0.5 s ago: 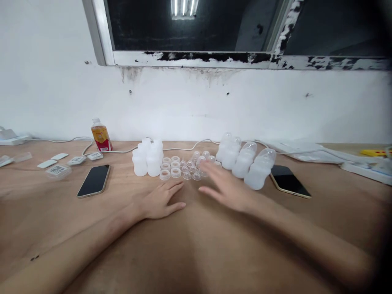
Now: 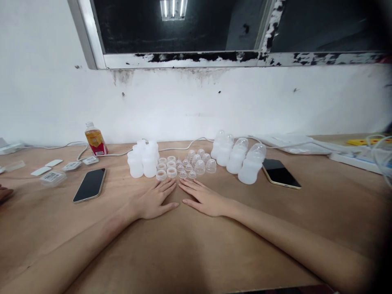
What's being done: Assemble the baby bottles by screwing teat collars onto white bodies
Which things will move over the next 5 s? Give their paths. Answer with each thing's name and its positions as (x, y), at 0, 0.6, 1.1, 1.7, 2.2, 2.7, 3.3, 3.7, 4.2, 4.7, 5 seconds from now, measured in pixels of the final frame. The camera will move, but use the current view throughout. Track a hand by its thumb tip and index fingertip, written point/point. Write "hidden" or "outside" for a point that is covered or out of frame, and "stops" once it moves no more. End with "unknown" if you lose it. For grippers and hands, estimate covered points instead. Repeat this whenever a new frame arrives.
translucent screw collar: (171, 172) (172, 173) (174, 182) (175, 180) (176, 181) (178, 182) (181, 182) (181, 186) stops
clear silicone teat: (192, 174) (192, 174) (188, 187) (196, 167) (193, 170) (180, 177) (183, 179) (181, 181) (181, 183) (181, 185) (181, 191)
right hand: (185, 202)/(178, 184) (193, 171)/(192, 169) (187, 191)/(184, 187) (196, 170)/(191, 162) (193, 173)/(193, 165) (188, 185)/(176, 176) (185, 182)/(184, 180) (185, 185)/(182, 182) (184, 184)/(182, 185) (184, 188)/(181, 185) (184, 192)/(181, 186)

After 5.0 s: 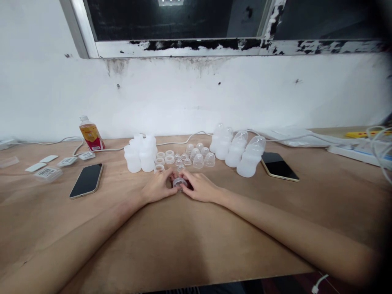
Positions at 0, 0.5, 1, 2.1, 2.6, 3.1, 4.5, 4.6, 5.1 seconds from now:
translucent screw collar: (179, 183) (179, 183) (179, 180) (184, 167) (186, 166) (186, 163) (188, 172) (188, 177) (187, 177)
clear silicone teat: (179, 185) (179, 185) (179, 177) (180, 162) (189, 165) (189, 163) (192, 172) stops
white bottle body: (147, 160) (147, 160) (147, 160) (147, 163) (170, 167) (171, 168) (174, 176) (176, 181) (176, 180)
left hand: (180, 187)/(178, 181) (178, 186)/(177, 182) (176, 182)/(178, 180) (153, 153)/(149, 148) (179, 175)/(172, 162) (176, 178)/(172, 161) (173, 187)/(177, 168) (174, 189)/(179, 171) (173, 189)/(178, 172)
right hand: (183, 186)/(179, 180) (183, 187)/(180, 180) (182, 184)/(179, 179) (188, 164)/(183, 158) (191, 164)/(190, 160) (191, 165)/(189, 158) (185, 177)/(183, 170) (186, 173)/(189, 182) (184, 173)/(187, 180)

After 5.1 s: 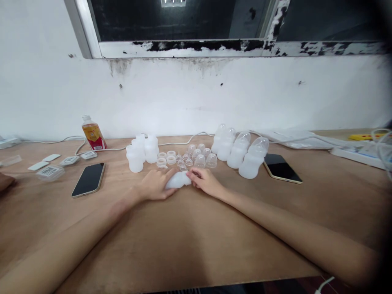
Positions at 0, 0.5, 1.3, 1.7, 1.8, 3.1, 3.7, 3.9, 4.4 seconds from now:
translucent screw collar: (189, 177) (188, 174) (194, 174) (193, 173) (193, 172) (190, 172) (178, 160) stops
clear silicone teat: (193, 173) (192, 173) hidden hidden hidden (194, 172) (182, 158) stops
white bottle body: (178, 180) (175, 178) (184, 181) (186, 177) (186, 176) (181, 176) (169, 166) stops
clear dome cap: (211, 161) (211, 161) (211, 161) (211, 161) (211, 161) (211, 161) (213, 162) (206, 167) (199, 159)
left hand: (175, 189)/(180, 172) (174, 188)/(178, 169) (184, 190)/(185, 172) (178, 184)/(185, 169) (178, 184)/(184, 168) (177, 184)/(180, 169) (172, 173)/(168, 160) stops
right hand: (186, 173)/(189, 181) (185, 180)/(183, 171) (192, 167)/(191, 175) (193, 164)/(190, 176) (193, 163)/(189, 176) (189, 176)/(185, 166) (210, 167)/(215, 162) (200, 171)/(205, 166) (202, 159)/(201, 156)

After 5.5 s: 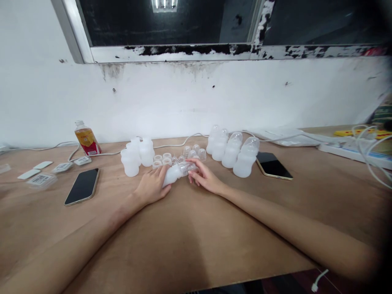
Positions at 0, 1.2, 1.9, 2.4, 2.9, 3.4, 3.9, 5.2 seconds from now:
translucent screw collar: (181, 170) (184, 173) hidden hidden hidden (213, 141) stops
white bottle body: (171, 175) (175, 181) (217, 154) (211, 154) stops
clear dome cap: (189, 168) (190, 170) hidden hidden hidden (214, 132) stops
translucent screw collar: (158, 171) (158, 171) (158, 171) (158, 171) (158, 171) (158, 171) (157, 171) (165, 175)
left hand: (169, 184)/(170, 168) (181, 194)/(179, 176) (207, 160)/(208, 151) (202, 163)/(205, 153) (182, 160)/(185, 150) (161, 204)/(167, 183) (164, 176)/(164, 171) (168, 181)/(163, 171)
right hand: (189, 172)/(185, 162) (186, 179)/(182, 170) (211, 137)/(219, 131) (204, 138)/(211, 133) (203, 137)/(209, 129) unknown

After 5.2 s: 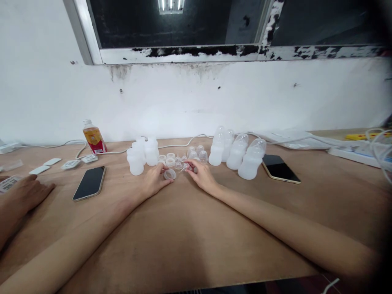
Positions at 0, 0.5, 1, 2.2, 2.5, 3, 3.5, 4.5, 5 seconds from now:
clear silicone teat: (186, 166) (185, 165) (176, 167) (176, 174) stops
left hand: (172, 180)/(168, 171) (174, 179)/(171, 168) (175, 177)/(172, 166) (175, 180)/(175, 173) (171, 178)/(172, 176) (173, 180)/(174, 175) (174, 175)/(174, 171) stops
right hand: (187, 169)/(184, 163) (186, 168)/(182, 161) (182, 172)/(172, 167) (178, 179)/(171, 170) (178, 178)/(170, 169) (178, 180)/(170, 171) (176, 177)/(167, 170) (177, 172)/(174, 174) (177, 172)/(171, 172)

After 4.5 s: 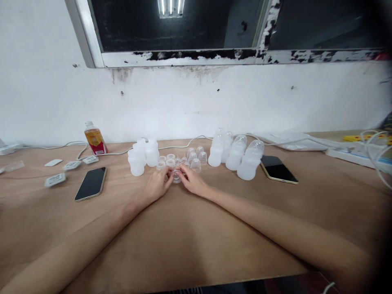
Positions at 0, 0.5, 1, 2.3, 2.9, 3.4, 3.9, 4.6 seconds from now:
translucent screw collar: (176, 177) (175, 179) (175, 181) (175, 178) (175, 178) (180, 170) (182, 167) (181, 172)
clear silicone teat: (176, 173) (174, 174) (175, 176) (175, 174) (175, 174) (178, 166) (180, 164) (181, 167)
white bottle body: (136, 163) (136, 163) (136, 163) (136, 163) (136, 163) (138, 162) (163, 169) (168, 170)
left hand: (173, 175)/(175, 172) (172, 173)/(174, 172) (173, 177)/(173, 177) (172, 177)/(174, 175) (172, 178)/(174, 174) (156, 157)/(147, 145) (168, 172)/(160, 160) (173, 176)/(169, 167)
right hand: (177, 173)/(175, 174) (177, 173)/(172, 173) (177, 175)/(175, 178) (179, 176)/(175, 174) (180, 179)/(174, 175) (181, 170)/(175, 162) (183, 164)/(182, 160) (182, 168)/(180, 165)

